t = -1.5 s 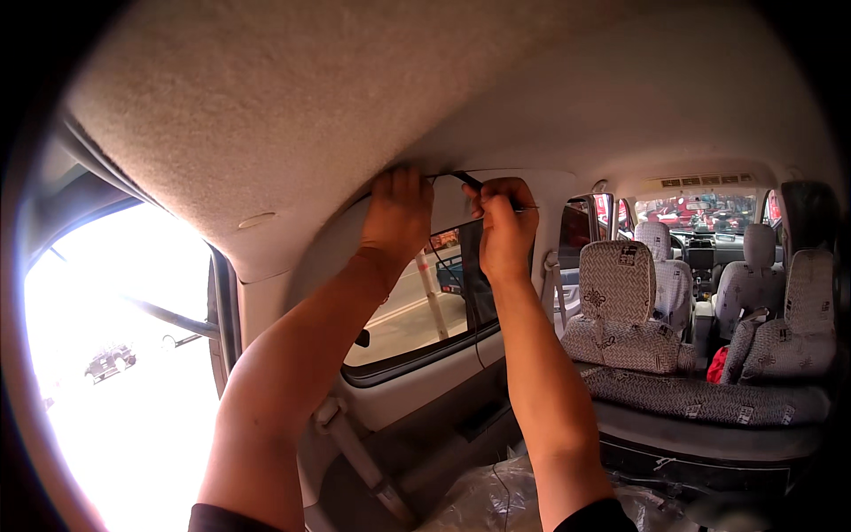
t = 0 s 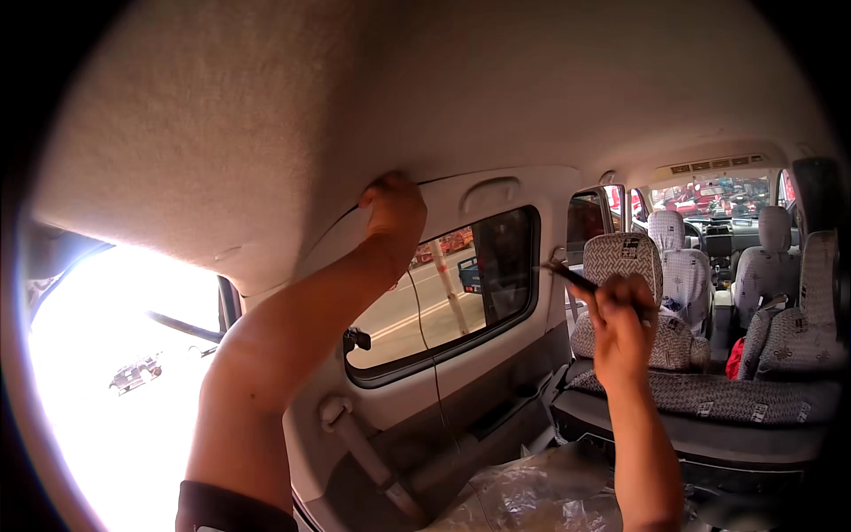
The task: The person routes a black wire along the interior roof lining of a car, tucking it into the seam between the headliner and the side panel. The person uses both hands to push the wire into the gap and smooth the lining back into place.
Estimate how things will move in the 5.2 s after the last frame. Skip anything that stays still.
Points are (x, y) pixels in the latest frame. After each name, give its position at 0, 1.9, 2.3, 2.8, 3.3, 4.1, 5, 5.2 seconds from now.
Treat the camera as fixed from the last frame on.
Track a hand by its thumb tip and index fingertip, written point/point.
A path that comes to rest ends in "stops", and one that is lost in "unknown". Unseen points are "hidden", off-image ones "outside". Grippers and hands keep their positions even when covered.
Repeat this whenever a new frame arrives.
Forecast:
thin black wire: (419, 313) (287, 378) (283, 370) (294, 379) (295, 379) (366, 387) (376, 386) (379, 380)
metal trim pry tool: (594, 290) (437, 208) (397, 213) (406, 211) (429, 209) (422, 207) (455, 224) (462, 220)
left hand: (392, 218)/(391, 201) (273, 296)/(264, 294) (280, 297)/(271, 290) (288, 300)/(284, 280) (286, 295)/(283, 286) (379, 257)/(377, 220) (384, 244)/(373, 237) (382, 243)/(372, 238)
right hand: (609, 305)/(622, 310) (461, 212)/(454, 210) (376, 216)/(373, 209) (400, 208)/(401, 215) (426, 207)/(426, 214) (397, 202)/(395, 205) (432, 206)/(423, 207) (438, 203)/(428, 205)

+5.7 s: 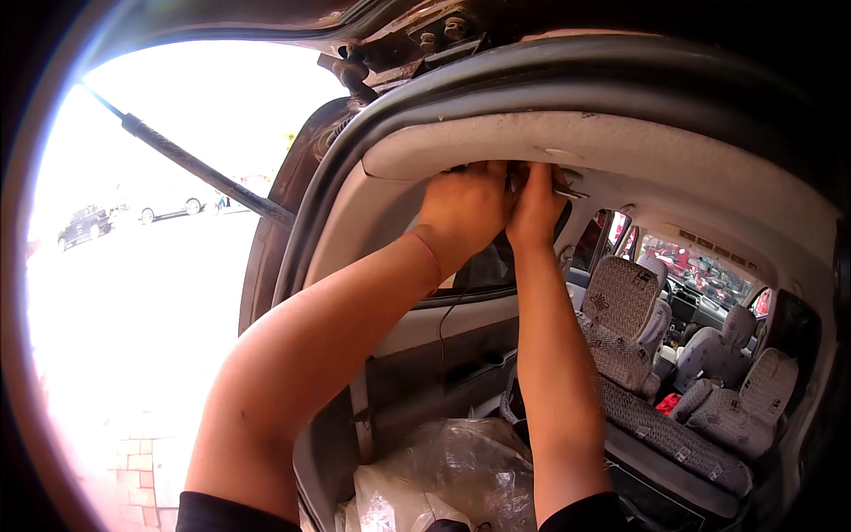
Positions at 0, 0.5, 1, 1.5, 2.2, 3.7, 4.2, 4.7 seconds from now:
thin black wire: (443, 319) (429, 327) (436, 319) (428, 318) (439, 326) (450, 310) (458, 309) (457, 305)
metal trim pry tool: (556, 188) (569, 195) (552, 194) (569, 205) (554, 189) (573, 174) (576, 170) (579, 166)
left hand: (502, 185)/(492, 170) (479, 196)/(476, 167) (448, 204)/(453, 171) (457, 202)/(463, 173) (474, 200)/(475, 161) (478, 193)/(474, 160) (508, 211)/(520, 186) (492, 185)/(503, 151)
right hand: (538, 152)/(523, 158) (560, 172)/(552, 175) (523, 160)/(508, 161) (572, 192)/(561, 186) (542, 151)/(527, 155) (576, 141)/(561, 147) (579, 131)/(570, 134) (584, 126)/(572, 145)

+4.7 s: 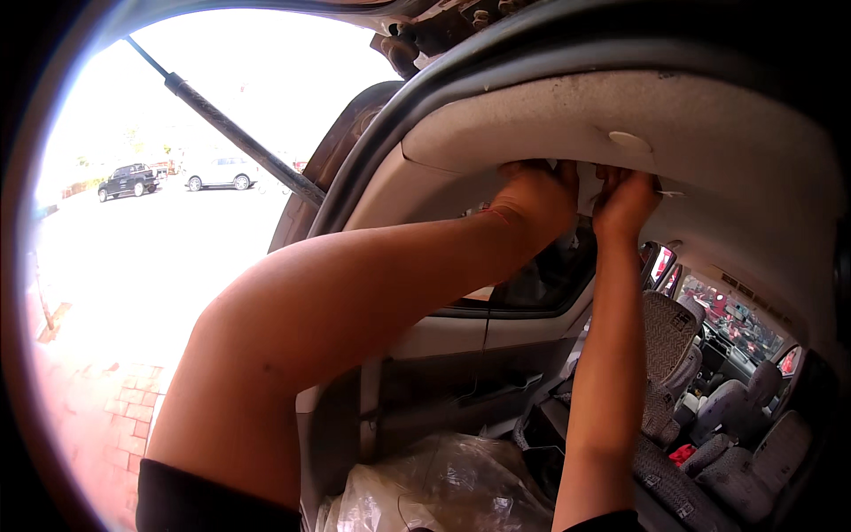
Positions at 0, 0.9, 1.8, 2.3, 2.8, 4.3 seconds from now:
thin black wire: (488, 317) (456, 318) (334, 327) (320, 306) (325, 300) hidden
metal trim pry tool: (636, 186) (602, 176) (533, 475) outside (594, 274) (593, 192)
left hand: (543, 195)/(559, 161) (522, 211)/(540, 190) (391, 177)/(410, 146) (365, 133)/(382, 102) (340, 116)/(345, 96) (488, 229)/(505, 212)
right hand: (644, 144)/(630, 163) (597, 145)/(588, 151) (556, 450)/(533, 457) outside (600, 280)/(597, 259) (586, 154)/(569, 179)

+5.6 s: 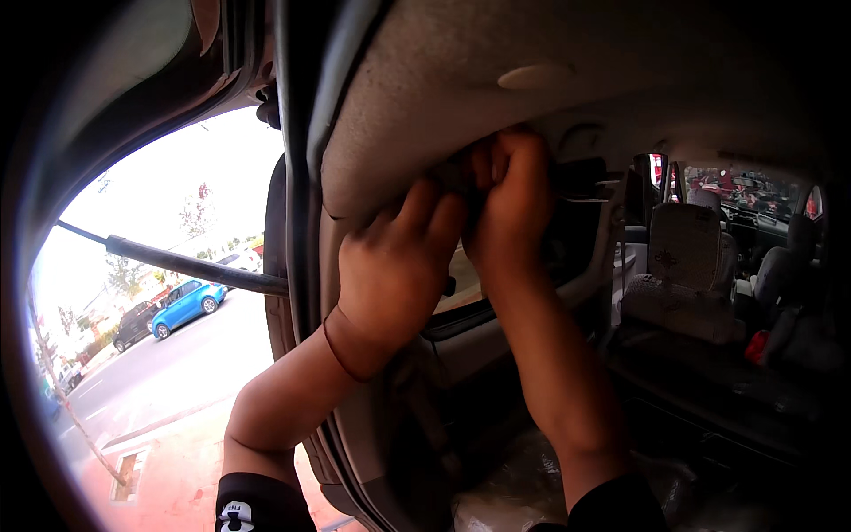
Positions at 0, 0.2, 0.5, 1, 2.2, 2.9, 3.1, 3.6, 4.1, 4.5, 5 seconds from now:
metal trim pry tool: (539, 184) (539, 201) (529, 191) (580, 183) (563, 176) (544, 174) (517, 186) (505, 211) (440, 324) (546, 229) (511, 201)
left hand: (434, 230)/(447, 210) (406, 241)/(421, 213) (371, 211)/(307, 167) (389, 210)/(283, 151) (390, 210)/(276, 156) (402, 207)/(270, 160) (408, 198)/(263, 162) (359, 218)/(267, 155) (359, 214)/(267, 151) (360, 215)/(269, 156) (354, 215)/(277, 159)
right hand: (506, 122)/(508, 168) (499, 140)/(497, 190) (489, 139)/(493, 187) (696, 227)/(624, 276) (600, 137)/(569, 197) (557, 123)/(537, 180) (519, 122)/(507, 182) (481, 133)/(482, 204) (396, 275)/(429, 310) (597, 225)/(570, 284) (582, 177)/(555, 232)

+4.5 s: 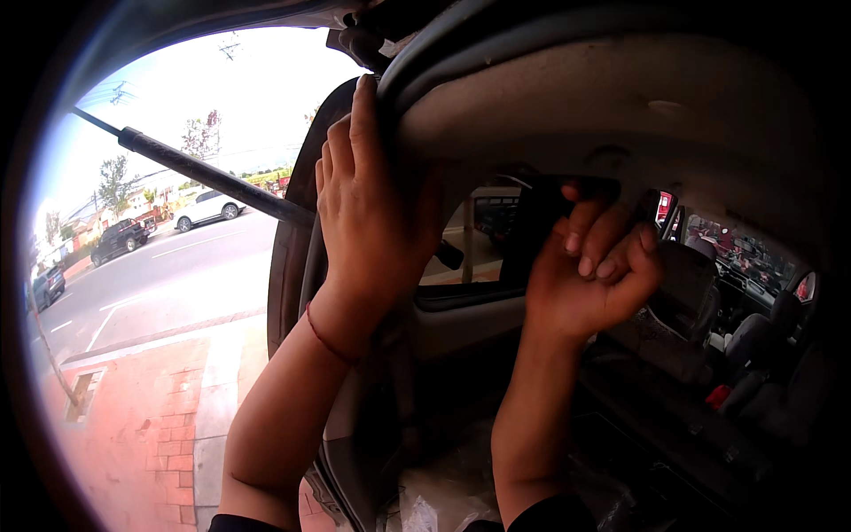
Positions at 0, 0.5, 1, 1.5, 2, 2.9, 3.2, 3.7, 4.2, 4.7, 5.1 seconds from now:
thin black wire: hidden hidden (379, 340) (351, 350) (375, 335) (342, 342) (370, 356) (355, 332) (327, 365) (330, 361) (352, 368)
metal trim pry tool: (592, 226) (566, 194) (577, 162) (588, 158) (595, 130) (589, 170) (588, 175) (567, 185) (571, 192) (570, 190) (589, 196)
left hand: (424, 167)/(361, 82) (418, 164)/(366, 88) (433, 157)/(396, 83) (395, 152)/(358, 79) (401, 150)/(366, 85) (350, 159)/(359, 126) (397, 146)/(400, 135) (365, 155)/(369, 137) (358, 161)/(385, 142) (374, 201)/(431, 160) (366, 231)/(420, 163)
right hand: (635, 234)/(598, 277) (630, 194)/(595, 231) (641, 104)/(616, 163) (619, 112)/(612, 158) (620, 95)/(607, 124) (620, 124)/(609, 172) (614, 129)/(601, 182) (609, 139)/(592, 194) (610, 149)/(590, 199) (605, 140)/(583, 199) (601, 140)/(577, 200)

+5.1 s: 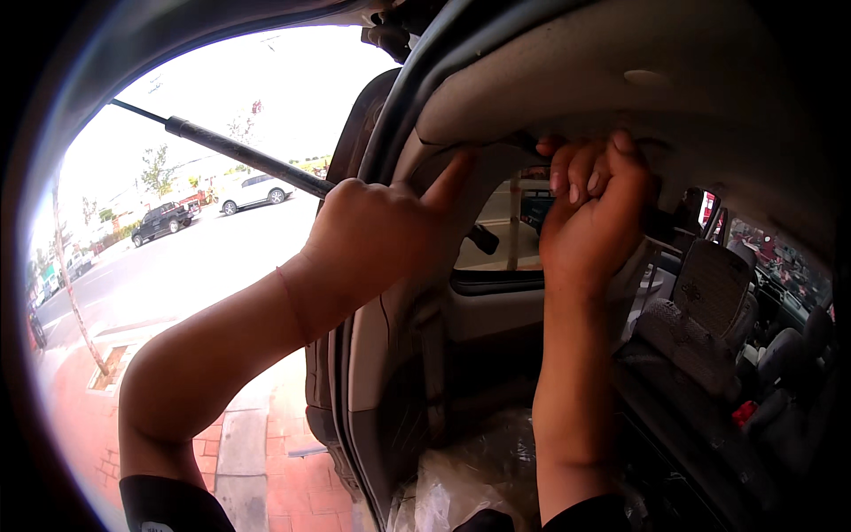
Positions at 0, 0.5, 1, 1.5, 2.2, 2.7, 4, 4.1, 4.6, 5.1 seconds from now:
thin black wire: (390, 332) (389, 293) (400, 286) (392, 312) (375, 296) (404, 306) (394, 288) (385, 283) (385, 303) (372, 268)
metal trim pry tool: (605, 186) (622, 217) (582, 188) (643, 196) (591, 196) (591, 180) (587, 198) (589, 191) (543, 327) (419, 345)
left hand: (411, 213)/(460, 154) (416, 202)/(463, 147) (410, 202)/(465, 150) (411, 158)/(408, 130) (425, 135)/(394, 94) (443, 139)/(407, 90) (450, 133)/(422, 77) (449, 137)/(422, 77) (402, 152)/(412, 69) (407, 91)/(416, 67)
right hand: (615, 134)/(595, 190) (702, 233)/(655, 267) (655, 185)/(606, 224) (690, 179)/(660, 209) (657, 170)/(608, 212) (637, 133)/(597, 176) (556, 132)/(524, 145) (556, 126)/(523, 144) (516, 277)/(504, 313) (403, 274)/(417, 247)

